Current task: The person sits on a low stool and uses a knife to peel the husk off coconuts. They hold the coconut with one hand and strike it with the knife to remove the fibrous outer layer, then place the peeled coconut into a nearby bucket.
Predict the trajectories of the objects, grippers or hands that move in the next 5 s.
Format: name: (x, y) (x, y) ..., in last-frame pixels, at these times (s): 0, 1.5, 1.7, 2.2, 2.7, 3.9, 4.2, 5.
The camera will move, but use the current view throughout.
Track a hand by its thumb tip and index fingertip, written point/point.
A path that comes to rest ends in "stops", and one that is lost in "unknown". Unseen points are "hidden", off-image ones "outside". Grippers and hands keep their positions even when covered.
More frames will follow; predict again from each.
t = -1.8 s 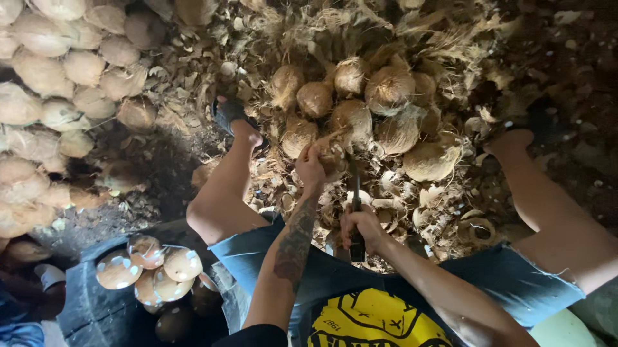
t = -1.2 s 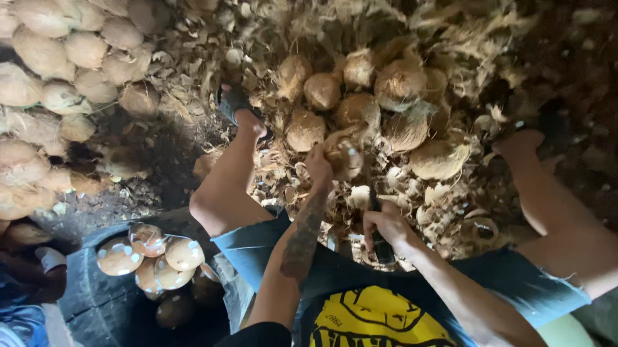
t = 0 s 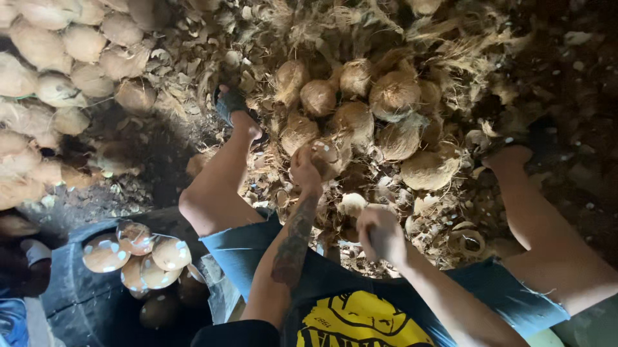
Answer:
large black-handled knife: (374, 220) (351, 192) (362, 188) (360, 194) (360, 201) (356, 204) (358, 204) (379, 219)
left hand: (312, 143)/(305, 146) (303, 150)/(305, 151) (303, 151)/(306, 151) (310, 152)/(304, 150) (313, 154)/(308, 147) (321, 148)/(320, 156) (330, 146)/(314, 146) (322, 141)/(310, 145)
right hand: (377, 230)/(355, 240) (351, 219)/(350, 230) (350, 221)/(354, 225) (361, 220)/(365, 224) (363, 221)/(365, 231) (358, 236)/(360, 236) (354, 237)/(353, 227) (352, 246)/(353, 249)

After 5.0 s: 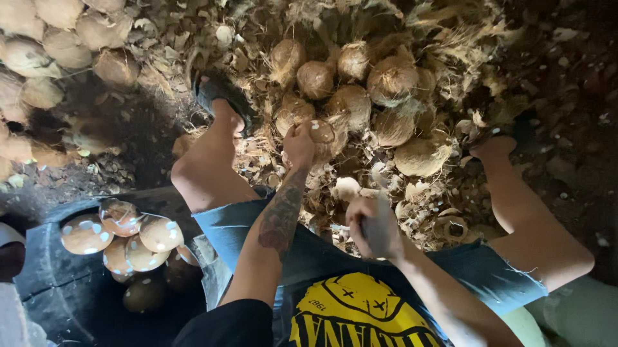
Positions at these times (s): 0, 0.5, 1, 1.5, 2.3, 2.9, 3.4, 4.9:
large black-handled knife: (377, 200) (361, 188) (352, 183) (344, 178) (361, 193) (375, 194) (358, 179) (355, 188)
left hand: (318, 124)/(305, 128) (319, 124)/(305, 131) (320, 129)/(306, 131) (320, 124)/(305, 129) (310, 129)/(306, 130) (314, 122)/(304, 121) (323, 128)/(317, 124) (312, 131)/(311, 127)
right hand: (349, 227)/(351, 230) (357, 213)/(357, 215) (348, 206)/(354, 213) (344, 212)/(346, 211) (351, 212)/(357, 221) (368, 217)/(367, 219) (361, 216)/(362, 217) (358, 210)/(364, 221)

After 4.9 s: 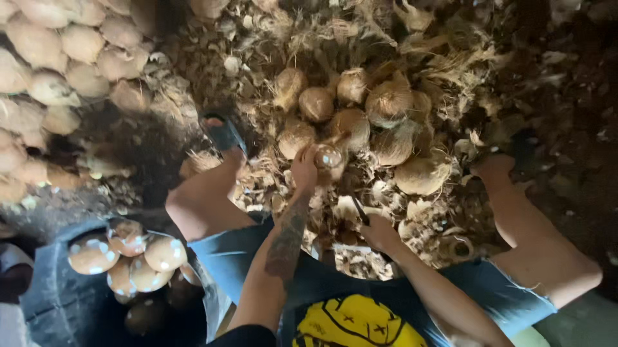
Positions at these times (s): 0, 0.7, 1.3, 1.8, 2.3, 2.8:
large black-handled knife: (355, 202) (344, 192) (364, 195) (348, 195) (346, 192) (353, 208)
left hand: (313, 148)/(311, 144) (311, 147)/(311, 146) (315, 147)/(308, 150) (311, 150)/(314, 164) (328, 149)/(314, 148) (332, 153)/(319, 152)
right hand: (359, 225)/(366, 235) (357, 226)/(361, 226) (365, 222)/(362, 226) (349, 223)/(350, 225) (346, 230)/(348, 233) (341, 222)/(341, 246)

